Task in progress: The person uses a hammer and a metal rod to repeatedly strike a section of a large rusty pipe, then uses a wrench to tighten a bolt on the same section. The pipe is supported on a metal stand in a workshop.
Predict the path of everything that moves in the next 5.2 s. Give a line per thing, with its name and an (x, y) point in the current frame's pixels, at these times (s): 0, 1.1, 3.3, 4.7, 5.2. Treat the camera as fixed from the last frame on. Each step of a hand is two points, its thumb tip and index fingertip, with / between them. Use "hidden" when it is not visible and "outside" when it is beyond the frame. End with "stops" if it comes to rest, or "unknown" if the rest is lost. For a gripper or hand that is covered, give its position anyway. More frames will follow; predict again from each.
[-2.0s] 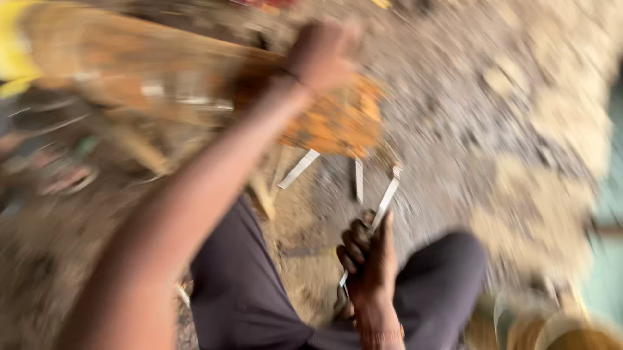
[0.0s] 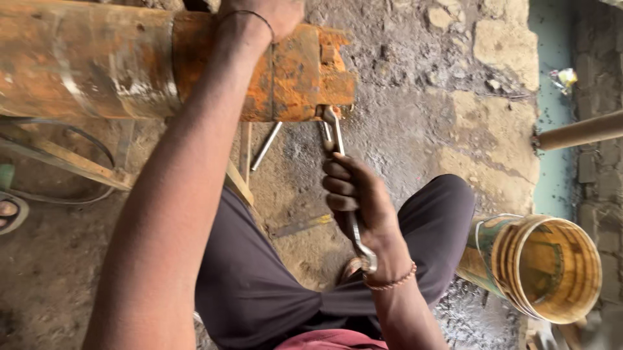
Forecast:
silver offset ring wrench: (348, 192) (343, 159) (345, 201) (359, 199) (322, 144)
left hand: outside/(288, 12) outside (294, 1)/outside outside/(280, 5) (293, 7)/(271, 12)
right hand: (339, 158)/(327, 153) (349, 144)/(340, 156) (351, 144)/(344, 166) (375, 177)/(360, 186) (335, 130)/(318, 149)

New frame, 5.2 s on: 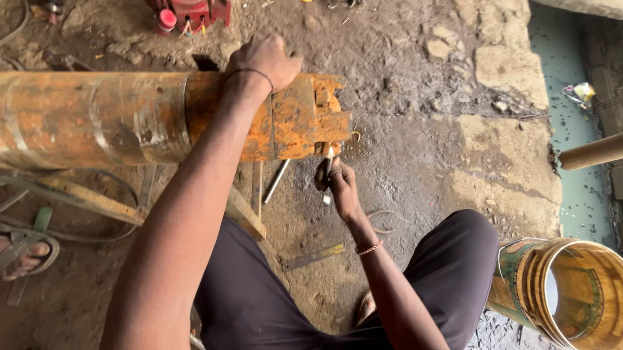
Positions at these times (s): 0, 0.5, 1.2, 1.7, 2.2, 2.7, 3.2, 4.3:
silver offset ring wrench: (328, 175) (369, 201) (334, 175) (332, 180) (329, 187) (343, 225) (352, 213) (359, 218)
left hand: (295, 55)/(276, 60) (304, 46)/(281, 47) (302, 173)/(343, 106) (306, 162)/(342, 103) (325, 148)/(347, 105) (318, 147)/(345, 105) (323, 149)/(344, 104) (329, 155)/(344, 106)
right hand: (339, 161)/(325, 180) (370, 170)/(356, 194) (328, 179)/(347, 152) (327, 186)/(344, 156) (324, 187)/(341, 154) (341, 251)/(323, 230) (349, 182)/(345, 181) (350, 184)/(348, 187)

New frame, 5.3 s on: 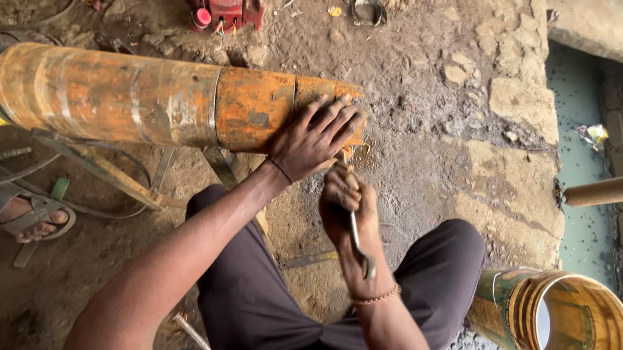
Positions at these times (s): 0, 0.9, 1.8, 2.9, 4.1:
silver offset ring wrench: (352, 214) (353, 217) (366, 216) (337, 196) (397, 167)
left hand: (341, 146)/(360, 111) (341, 151)/(348, 132) (338, 162)/(342, 134) (341, 123)/(326, 78) (340, 108)/(323, 73)
right hand: (351, 167)/(352, 169) (350, 169)/(352, 170) (382, 171)/(387, 172) (346, 181)/(330, 207) (350, 151)/(353, 155)

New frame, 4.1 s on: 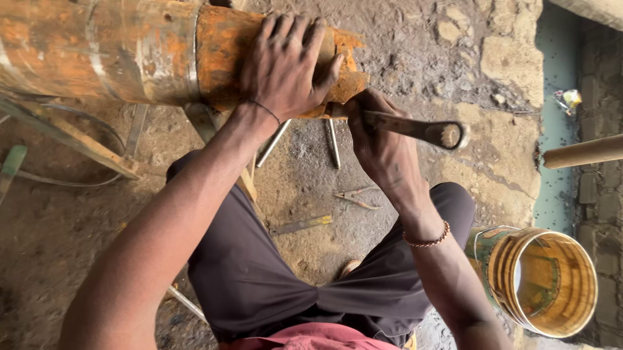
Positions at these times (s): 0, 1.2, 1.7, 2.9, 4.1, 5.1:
silver offset ring wrench: (399, 124) (323, 245) (338, 173) (371, 185) (386, 182) (335, 164)
right hand: (350, 107)/(352, 112) (329, 215)/(319, 202) (344, 172)/(331, 183) (379, 176)/(367, 194) (392, 177)/(377, 190) (344, 151)/(332, 175)

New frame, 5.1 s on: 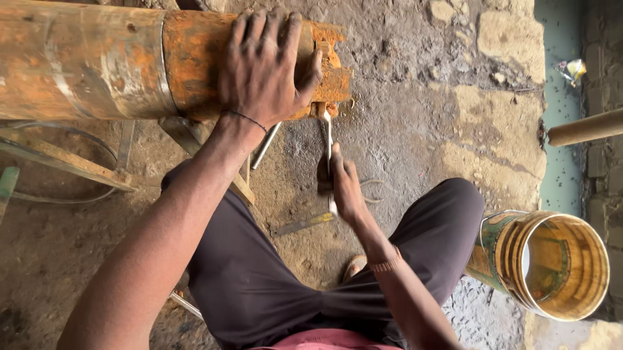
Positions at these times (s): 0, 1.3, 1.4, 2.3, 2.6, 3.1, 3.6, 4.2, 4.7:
silver offset ring wrench: (330, 161) (323, 173) (331, 190) (324, 143) (325, 179) (355, 169) (325, 144) (370, 170) (325, 151)
left hand: (316, 59)/(290, 14) (311, 92)/(324, 63) (313, 99)/(320, 62) (308, 89)/(319, 60) (315, 106)/(319, 61) (311, 117)/(321, 59) (310, 98)/(320, 61) (306, 104)/(318, 60) (319, 104)/(319, 61)
right hand: (338, 148)/(328, 174) (333, 154)/(324, 183) (336, 160)/(332, 181) (332, 134)/(320, 159) (335, 156)/(327, 179) (363, 153)/(350, 178) (334, 136)/(319, 170) (376, 162)/(361, 186) (335, 139)/(323, 166)

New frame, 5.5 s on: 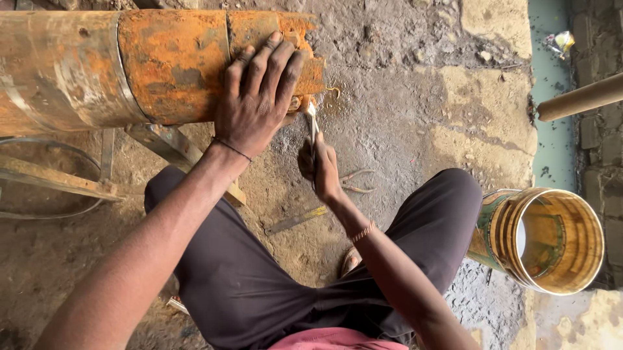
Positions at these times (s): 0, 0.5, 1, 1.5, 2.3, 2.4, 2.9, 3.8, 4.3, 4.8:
silver offset ring wrench: (313, 144) (309, 139) (322, 180) (310, 146) (320, 179) (351, 179) (308, 131) (341, 170) (307, 129) (325, 176)
left hand: (286, 82)/(294, 52) (298, 87)/(297, 51) (299, 105)/(296, 52) (291, 88)/(295, 52) (290, 90)/(296, 51) (286, 84)/(297, 48) (293, 89)/(290, 53) (283, 92)/(292, 53) (291, 84)/(295, 50) (297, 109)/(295, 49)
right hand: (324, 133)/(313, 156) (314, 128)/(308, 156) (326, 149)/(320, 164) (320, 138)/(311, 163) (326, 149)/(322, 159) (368, 144)/(361, 158) (316, 125)/(307, 147) (343, 151)/(335, 175) (313, 120)/(300, 151) (333, 155)/(325, 185)

